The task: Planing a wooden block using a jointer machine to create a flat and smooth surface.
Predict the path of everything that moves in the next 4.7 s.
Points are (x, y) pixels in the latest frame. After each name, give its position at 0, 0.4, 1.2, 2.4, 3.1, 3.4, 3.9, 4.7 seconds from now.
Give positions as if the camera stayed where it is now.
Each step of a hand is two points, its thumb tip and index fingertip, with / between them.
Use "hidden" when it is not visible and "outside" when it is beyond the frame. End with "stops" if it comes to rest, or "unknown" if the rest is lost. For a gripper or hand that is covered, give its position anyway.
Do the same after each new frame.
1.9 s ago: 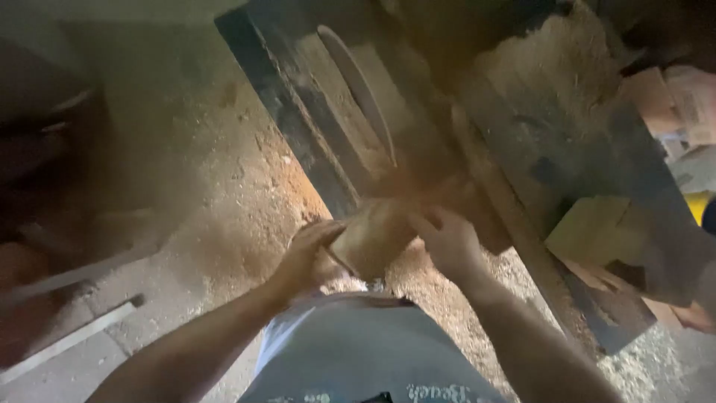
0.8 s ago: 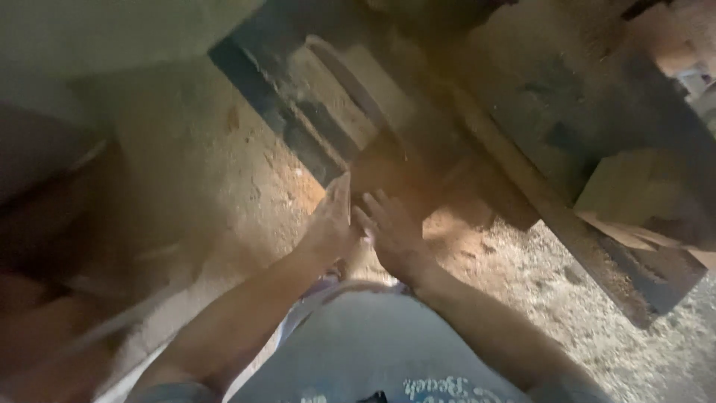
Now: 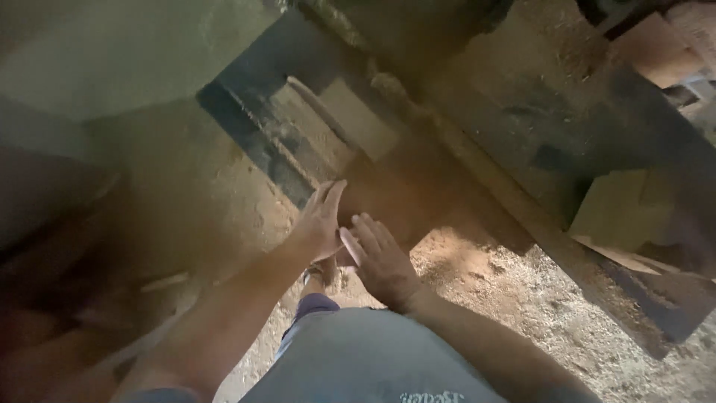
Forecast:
angled wooden block with a hole: (367, 210) (363, 208) (358, 201) (356, 195) (351, 191) (351, 189) (342, 183) (330, 210)
left hand: (340, 233)/(345, 183) (342, 228)/(343, 179) (348, 225)/(339, 175) (342, 215)/(334, 166) (341, 212)/(330, 165) (342, 210)/(329, 165) (332, 202)/(321, 155) (300, 220)/(304, 182)
right hand: (354, 259)/(341, 232) (345, 253)/(335, 224) (334, 247)/(328, 217) (328, 238)/(323, 209) (326, 232)/(318, 205) (321, 231)/(314, 204) (310, 227)/(307, 197) (311, 250)/(298, 228)

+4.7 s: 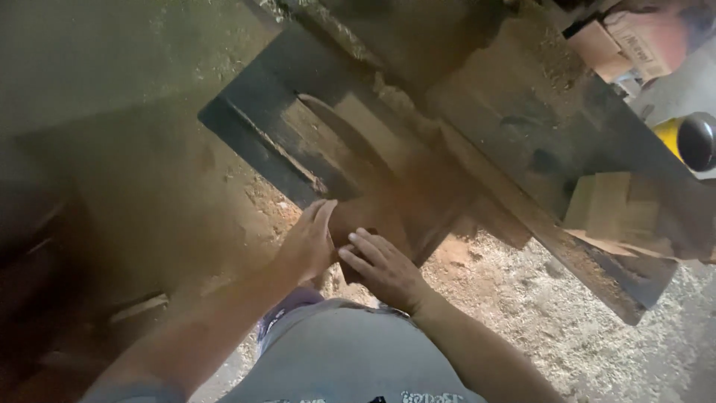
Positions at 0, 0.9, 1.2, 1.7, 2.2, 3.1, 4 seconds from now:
angled wooden block with a hole: (364, 229) (385, 245) (415, 247) (420, 234) (415, 229) (394, 210) (383, 197)
left hand: (331, 241)/(333, 203) (368, 303)/(385, 255) (427, 301)/(388, 245) (420, 267)/(407, 264) (410, 265)/(406, 250) (387, 241)/(387, 218) (373, 224)/(368, 207)
right hand: (350, 271)/(339, 252) (433, 317)/(422, 292) (423, 311)/(427, 276) (439, 256)/(399, 250) (409, 261)/(399, 258) (394, 241)/(387, 242) (379, 224)/(370, 233)

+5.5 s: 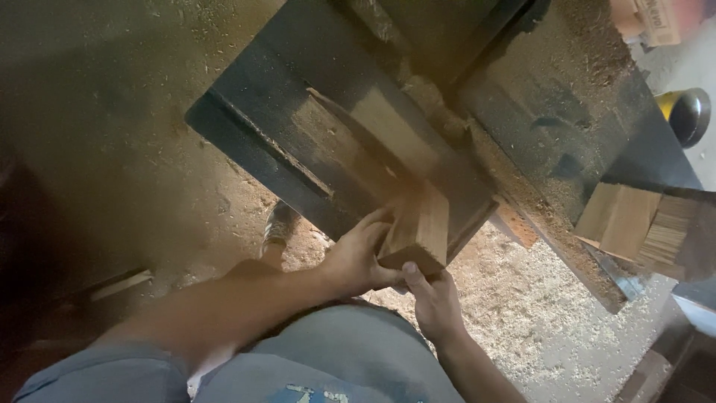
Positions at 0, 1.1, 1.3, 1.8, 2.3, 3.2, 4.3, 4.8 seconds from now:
angled wooden block with a hole: (416, 232) (408, 229) (406, 226) (361, 217) (336, 258) (458, 287) (436, 254) (434, 247)
left hand: (414, 273)/(397, 240) (404, 268)/(395, 239) (400, 265)/(393, 236) (365, 272)/(348, 221) (347, 302)/(344, 250) (453, 347)/(443, 297) (434, 306)/(424, 267) (428, 297)/(416, 261)
right hand: (408, 262)/(396, 266) (396, 255)/(385, 250) (394, 253)/(383, 243) (339, 257)/(344, 245) (340, 312)/(344, 260) (457, 315)/(444, 306) (438, 291)/(423, 286) (436, 284)/(420, 289)

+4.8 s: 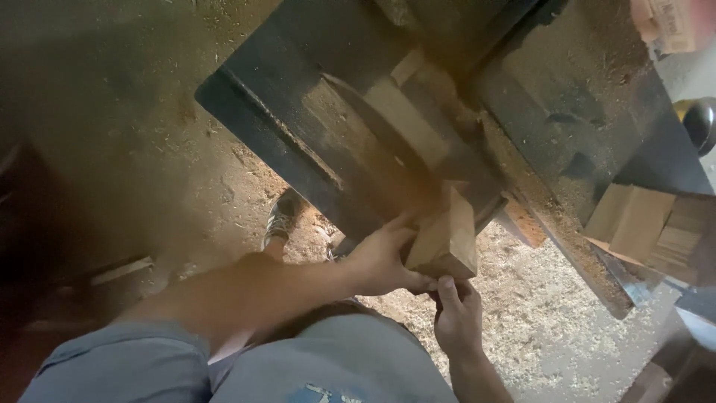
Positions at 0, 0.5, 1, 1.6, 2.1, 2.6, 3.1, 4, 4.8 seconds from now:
angled wooden block with a hole: (444, 236) (438, 236) (436, 234) (435, 230) (432, 231) (433, 226) (431, 227) (429, 224) (439, 227)
left hand: (438, 284)/(425, 249) (433, 281)/(422, 248) (429, 278)/(416, 246) (425, 276)/(409, 241) (426, 275)/(411, 238) (421, 272)/(411, 231) (427, 270)/(412, 226) (417, 266)/(404, 218) (415, 271)/(416, 228)
right hand: (444, 274)/(427, 280) (437, 272)/(422, 269) (434, 271)/(417, 268) (431, 265)/(412, 270) (426, 265)/(413, 270) (425, 265)/(413, 257) (423, 262)/(409, 253) (419, 259)/(409, 249) (420, 255)/(417, 254)

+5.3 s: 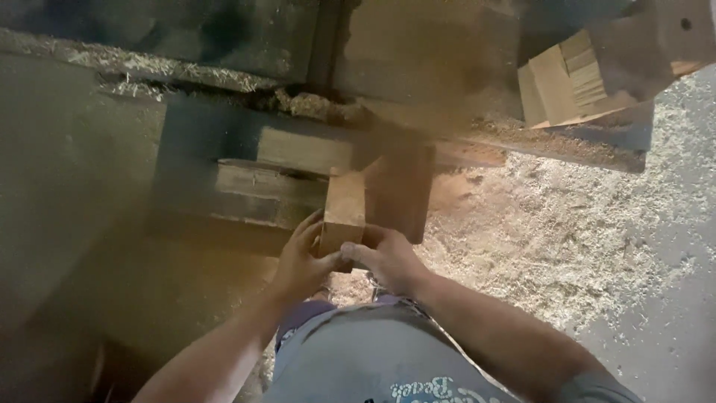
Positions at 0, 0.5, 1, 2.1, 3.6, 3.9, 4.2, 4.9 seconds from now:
angled wooden block with a hole: (343, 215) (343, 217) (345, 214) (339, 213) (325, 220) (306, 215) (262, 246) (345, 251)
left hand: (348, 263)/(337, 226) (351, 260)/(338, 227) (350, 260)/(340, 230) (344, 259)/(334, 228) (335, 261)/(321, 227) (320, 256)/(303, 226) (287, 282)/(265, 244) (375, 276)/(348, 253)
right hand: (329, 247)/(338, 237) (334, 250)/(346, 231) (336, 247)/(344, 225) (329, 249)/(335, 223) (315, 251)/(320, 233) (293, 250)/(300, 233) (253, 289)/(262, 267) (465, 254)/(458, 246)

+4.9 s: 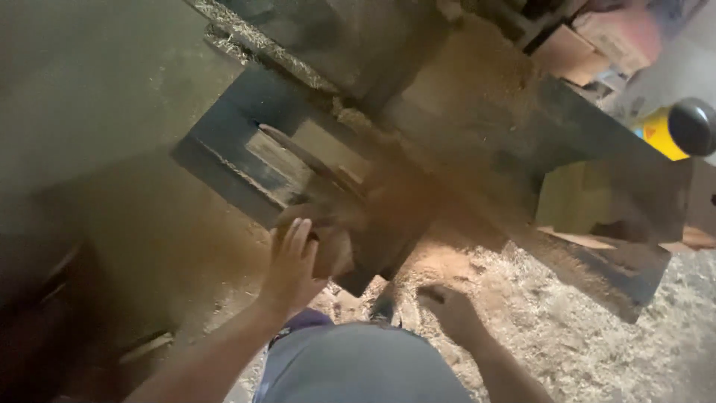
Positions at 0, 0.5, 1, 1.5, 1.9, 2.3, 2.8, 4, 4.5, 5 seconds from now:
angled wooden block with a hole: (315, 241) (316, 241) (320, 234) (325, 234) (324, 235) (323, 234) (323, 234) (340, 245) (341, 247) (357, 259)
small wooden offcut wedge: hidden (412, 192) (404, 174) (456, 145) (474, 139) stops
left hand: (330, 277)/(317, 243) (327, 281)/(317, 240) (329, 271)/(321, 238) (340, 251)/(327, 236) (339, 255)/(330, 242) (336, 266)/(328, 239) (335, 260)/(325, 240) (360, 272)/(340, 248) (335, 277)/(333, 253) (375, 290)/(359, 261)
right hand: (419, 299)/(418, 291) (411, 209)/(409, 185) (393, 193)/(396, 186) (462, 148)/(461, 150) (399, 147)/(395, 140) (349, 169)/(350, 161) (392, 186)/(397, 167) (428, 200)/(431, 186) (475, 173)/(495, 154) (373, 307)/(356, 276)

